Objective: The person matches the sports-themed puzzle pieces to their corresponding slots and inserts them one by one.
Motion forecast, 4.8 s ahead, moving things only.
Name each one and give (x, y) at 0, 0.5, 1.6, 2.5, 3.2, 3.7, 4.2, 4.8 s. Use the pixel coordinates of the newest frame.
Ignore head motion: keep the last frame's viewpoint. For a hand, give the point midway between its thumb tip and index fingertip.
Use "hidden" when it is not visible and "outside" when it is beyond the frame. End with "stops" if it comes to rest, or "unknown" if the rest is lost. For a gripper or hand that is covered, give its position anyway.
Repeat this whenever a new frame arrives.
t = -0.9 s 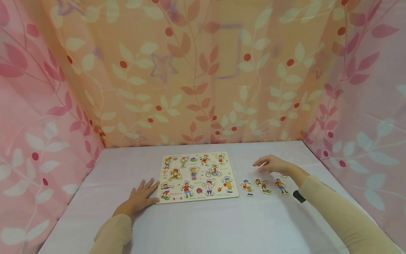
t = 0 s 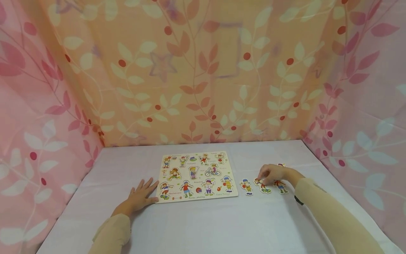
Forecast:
skateboarder puzzle piece: (263, 186) (262, 183) (235, 178) (206, 182) (187, 186) (176, 190) (166, 191) (165, 190)
right hand: (261, 184) (261, 181) (233, 176) (204, 180) (186, 185) (174, 187) (167, 190) (164, 191)

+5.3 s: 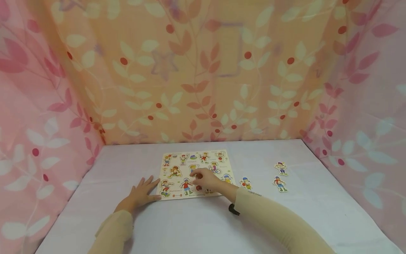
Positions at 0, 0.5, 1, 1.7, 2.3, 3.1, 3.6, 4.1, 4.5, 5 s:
red-shirted skater puzzle piece: (280, 184) (280, 184) (280, 184) (280, 184) (280, 184) (280, 184) (280, 183) (272, 179) (262, 179) (248, 178)
right hand: (189, 180) (220, 168) (244, 166) (265, 168) (279, 179) (279, 186) (280, 186) (270, 181) (260, 180) (245, 179)

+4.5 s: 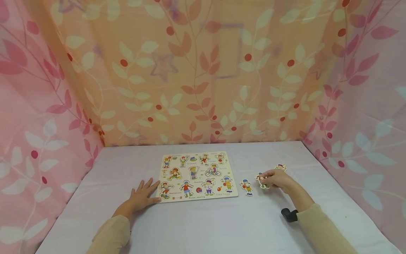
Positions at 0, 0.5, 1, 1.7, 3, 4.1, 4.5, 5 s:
red-shirted skater puzzle piece: (263, 181) (248, 180) (235, 180) (221, 184) (191, 188) (186, 189) stops
right hand: (260, 182) (246, 181) (232, 181) (216, 185) (188, 190) (196, 184) (215, 175) (235, 171)

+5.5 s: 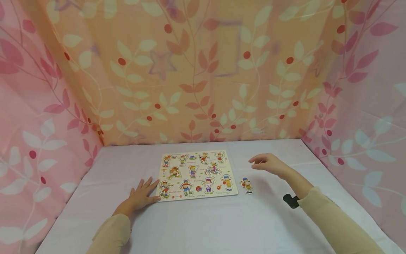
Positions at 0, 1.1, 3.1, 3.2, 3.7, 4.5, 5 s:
white-shirted athlete puzzle piece: (280, 169) (280, 169) (276, 170) (275, 170) (267, 171) (249, 176) (240, 177)
right hand: (250, 165) (277, 163) (276, 171) (275, 172) (266, 173) (248, 176) (238, 178)

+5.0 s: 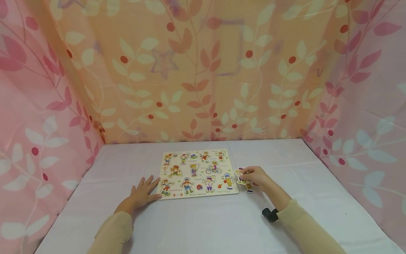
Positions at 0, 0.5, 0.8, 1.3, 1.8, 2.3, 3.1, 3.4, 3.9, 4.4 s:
white-shirted athlete puzzle piece: (240, 176) (228, 180) (222, 181) (212, 183) stops
right hand: (239, 177) (226, 180) (220, 182) (209, 184) (208, 186) (225, 175) (246, 180) (246, 182) (247, 186) unknown

